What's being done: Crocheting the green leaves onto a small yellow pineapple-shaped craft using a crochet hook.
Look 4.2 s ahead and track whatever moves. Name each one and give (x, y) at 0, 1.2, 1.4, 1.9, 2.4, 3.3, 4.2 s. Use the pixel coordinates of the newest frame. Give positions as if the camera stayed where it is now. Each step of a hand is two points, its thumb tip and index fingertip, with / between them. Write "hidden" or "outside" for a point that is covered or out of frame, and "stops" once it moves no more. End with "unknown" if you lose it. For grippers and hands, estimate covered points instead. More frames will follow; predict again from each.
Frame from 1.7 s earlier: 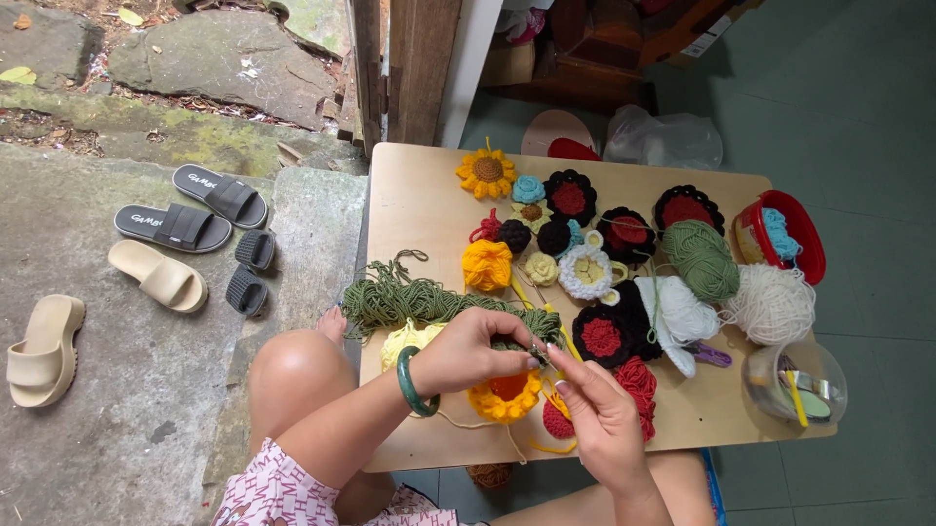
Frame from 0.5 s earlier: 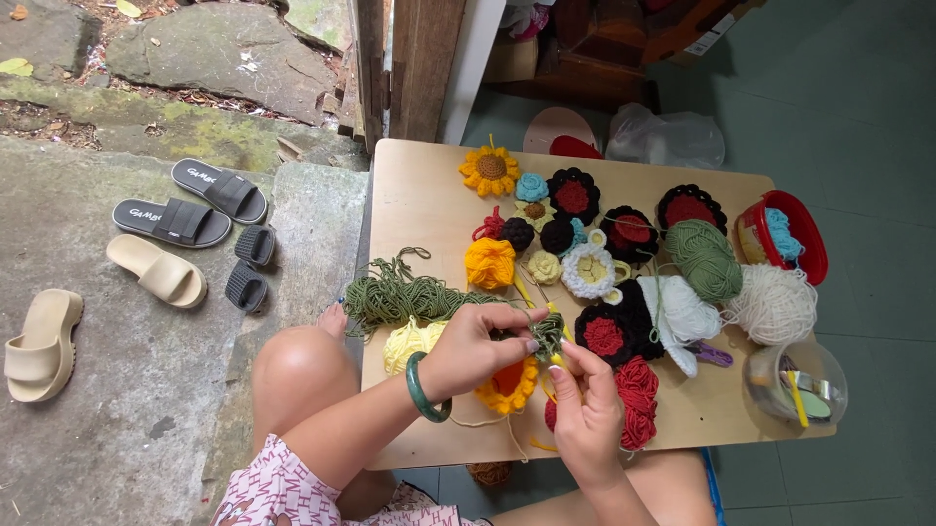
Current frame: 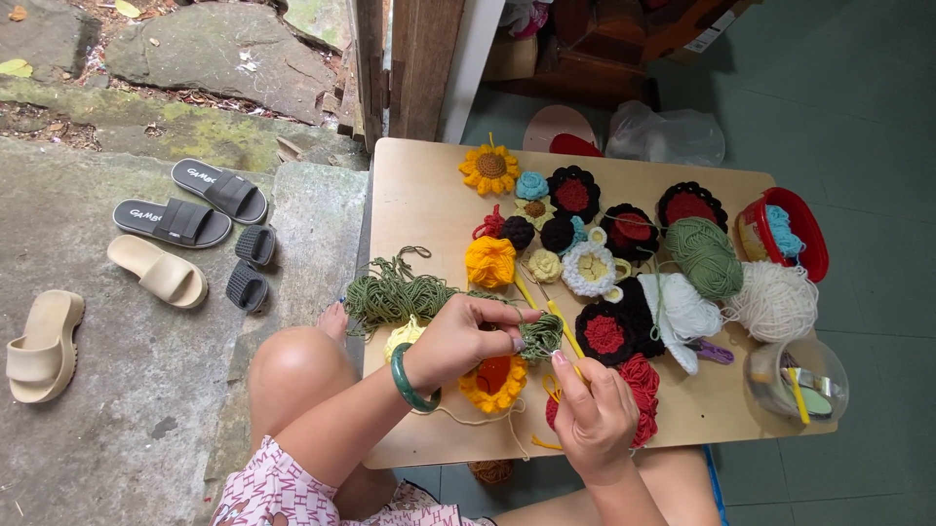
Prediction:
yellow crocheted pineapple with green leaves: (500, 377) (491, 382) (502, 384) (533, 381) (522, 384) (496, 385) (500, 391)
left hand: (516, 342)/(534, 328) (511, 353)/(530, 352) (515, 364)/(540, 349) (535, 348)/(555, 317) (534, 355)/(550, 324) (513, 359)/(516, 358) (515, 371)/(551, 353)
right hand: (570, 381)/(558, 355) (565, 396)/(563, 378) (567, 394)/(561, 376) (567, 381)/(563, 366) (566, 378)/(565, 362) (567, 397)/(562, 381) (586, 396)/(574, 378)

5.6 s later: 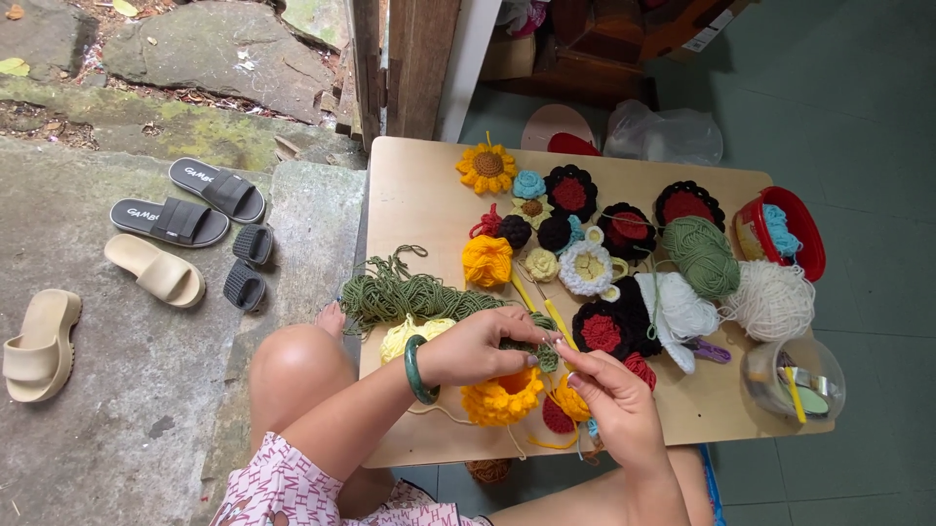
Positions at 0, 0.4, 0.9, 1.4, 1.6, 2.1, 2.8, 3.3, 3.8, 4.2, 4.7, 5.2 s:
yellow crocheted pineapple with green leaves: (505, 392) (500, 393) (503, 392) (497, 389) (502, 394) (505, 389) (500, 396) (504, 390) (503, 396) (510, 385) (541, 382) (523, 407)
left hand: (526, 362)/(554, 344) (525, 373)/(557, 342) (513, 361)/(547, 344) (508, 366)/(542, 355) (513, 363)/(543, 353) (513, 369)/(549, 357) (504, 361)/(546, 354) (508, 362)/(545, 353) (509, 358)/(548, 347) (513, 360)/(546, 349) (530, 363)/(565, 340) (526, 357)/(561, 333)
right hand: (573, 386)/(557, 353) (566, 386)/(554, 349) (582, 387)/(570, 356) (586, 405)/(553, 367) (589, 408)/(555, 365) (588, 411)/(555, 369) (580, 412)/(553, 372) (582, 410)/(552, 369) (580, 409)/(552, 367) (582, 406)/(555, 364) (580, 390)/(568, 354) (581, 385)/(570, 351)

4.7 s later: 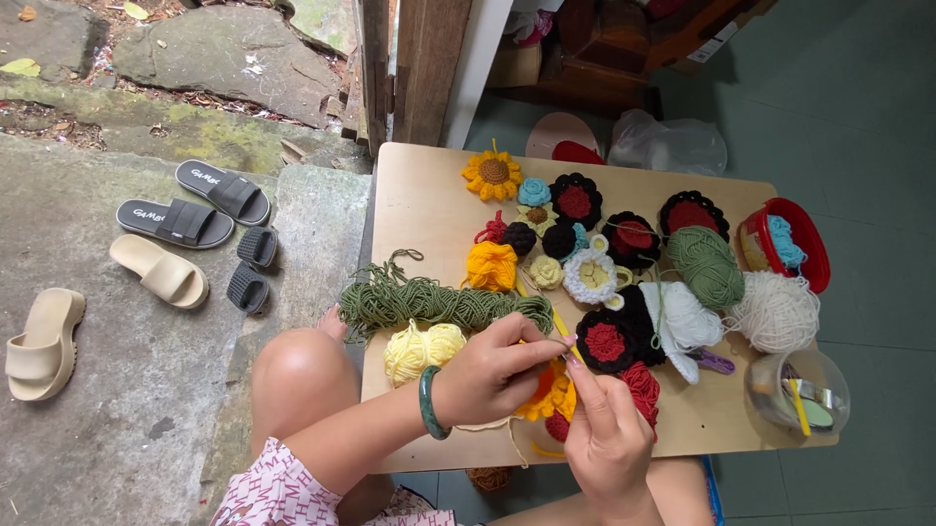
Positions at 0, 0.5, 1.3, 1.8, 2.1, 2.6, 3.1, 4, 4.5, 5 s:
yellow crocheted pineapple with green leaves: (544, 389) (526, 413) (510, 408) (513, 418) (510, 416) (517, 414) (512, 397) (522, 392) (530, 384) (532, 384)
yellow-handled crochet hook: (581, 370) (583, 374) (578, 379) (576, 388) (579, 403) (580, 398) (558, 401) (561, 395) (568, 385) (584, 387)
left hand: (534, 370)/(568, 348) (529, 364)/(564, 340) (520, 377)/(563, 361) (523, 391)/(563, 360) (514, 392)/(555, 379) (534, 379)/(560, 372) (517, 377)/(557, 352) (526, 376)/(554, 357) (527, 367)/(558, 349) (530, 368)/(558, 349)
right hand: (582, 397)/(571, 361) (584, 393)/(574, 359) (585, 404)/(562, 371) (553, 390)/(549, 375) (560, 401)/(562, 383) (572, 378)/(571, 379) (556, 398)/(553, 380) (574, 403)/(553, 366) (582, 409)/(559, 366) (584, 410)/(560, 363)

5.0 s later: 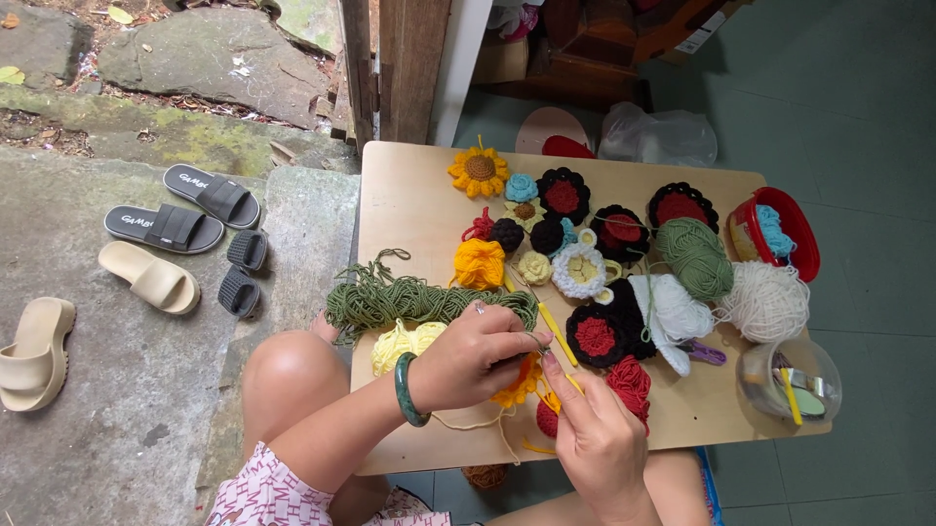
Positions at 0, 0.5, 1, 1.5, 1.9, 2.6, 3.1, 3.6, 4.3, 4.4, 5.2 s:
yellow-handled crochet hook: (572, 383) (572, 383) (574, 383) (572, 383) (573, 383) (567, 367) (564, 367) (565, 370) (562, 369) (562, 368) (558, 357)
left hand: (517, 365)/(544, 345) (522, 363)/(541, 347) (522, 359)/(539, 340) (519, 359)/(541, 337) (520, 360)/(537, 346) (517, 349)/(534, 336) (511, 349)/(533, 331) (515, 354)/(535, 342) (515, 354)/(536, 342) (519, 354)/(536, 344) (527, 347)/(533, 326)
right hand: (572, 405)/(548, 359) (574, 402)/(550, 354) (575, 401)/(551, 353) (572, 403)/(548, 355) (573, 402)/(549, 353) (564, 388)/(543, 341) (570, 396)/(543, 345) (568, 397)/(544, 349) (565, 393)/(541, 347) (564, 389)/(541, 345) (555, 369)/(555, 338)

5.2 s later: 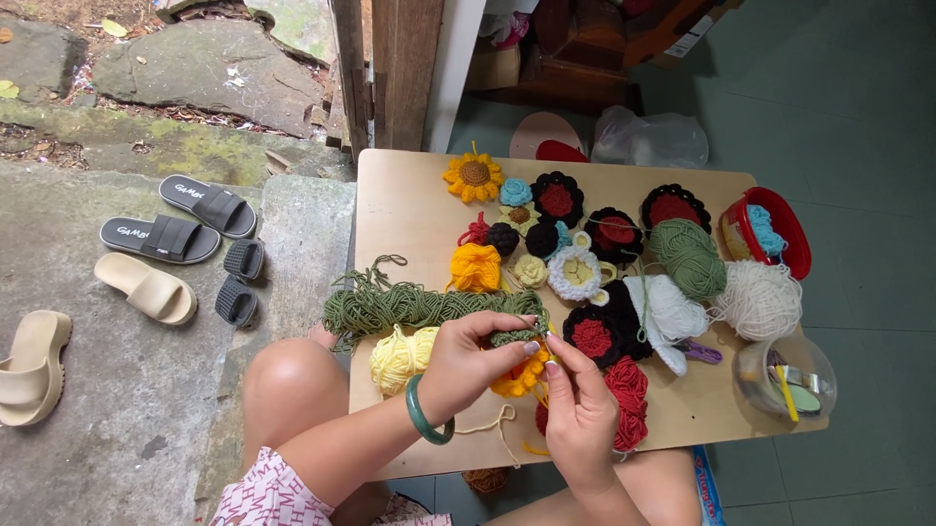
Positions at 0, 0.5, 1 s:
right hand: (550, 371)/(550, 340) (570, 383)/(545, 338) (564, 402)/(537, 355)

